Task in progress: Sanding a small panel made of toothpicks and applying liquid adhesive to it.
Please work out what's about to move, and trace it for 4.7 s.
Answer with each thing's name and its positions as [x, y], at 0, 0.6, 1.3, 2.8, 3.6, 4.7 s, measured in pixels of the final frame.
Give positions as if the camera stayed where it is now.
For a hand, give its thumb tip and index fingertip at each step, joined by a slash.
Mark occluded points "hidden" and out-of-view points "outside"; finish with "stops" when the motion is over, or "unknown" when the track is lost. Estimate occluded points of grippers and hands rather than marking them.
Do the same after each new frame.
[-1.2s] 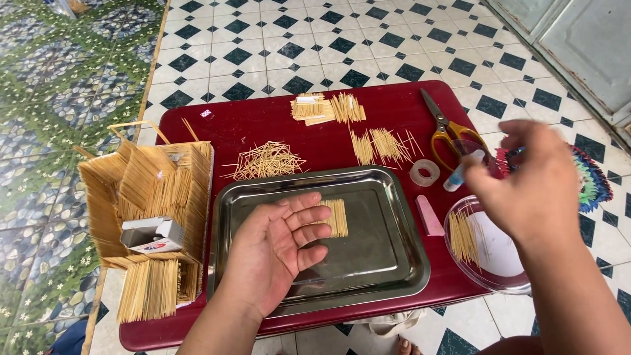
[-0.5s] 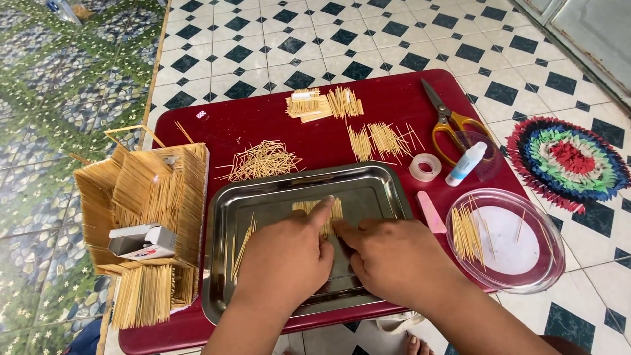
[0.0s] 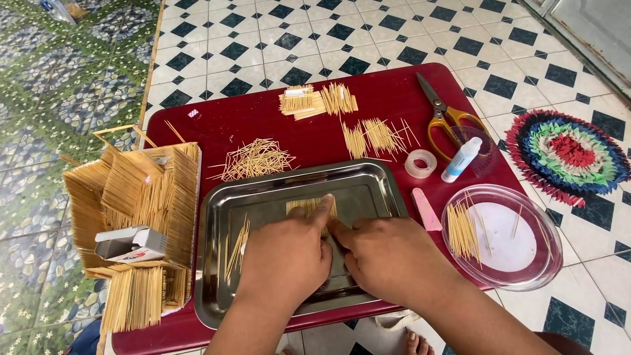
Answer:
left hand: [314, 238]/[320, 197] [311, 240]/[309, 194] [311, 247]/[309, 206] [321, 250]/[317, 211] [312, 251]/[303, 210] [301, 246]/[290, 213]
right hand: [351, 248]/[339, 222] [352, 251]/[339, 226] [352, 249]/[340, 227] [355, 250]/[347, 234] [353, 249]/[339, 223] [351, 250]/[340, 223]

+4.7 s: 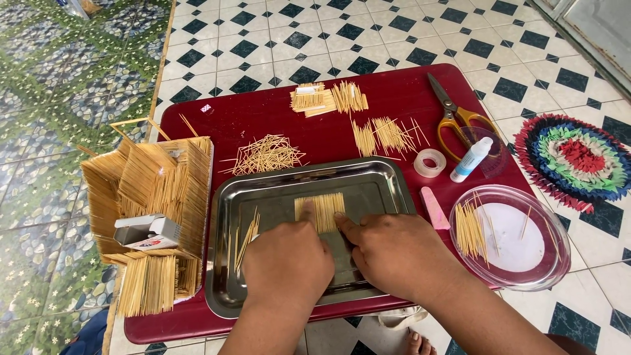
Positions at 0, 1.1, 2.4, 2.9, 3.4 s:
left hand: [309, 241]/[298, 209] [310, 250]/[296, 206] [310, 251]/[310, 207] [309, 243]/[286, 206] [309, 250]/[293, 206]

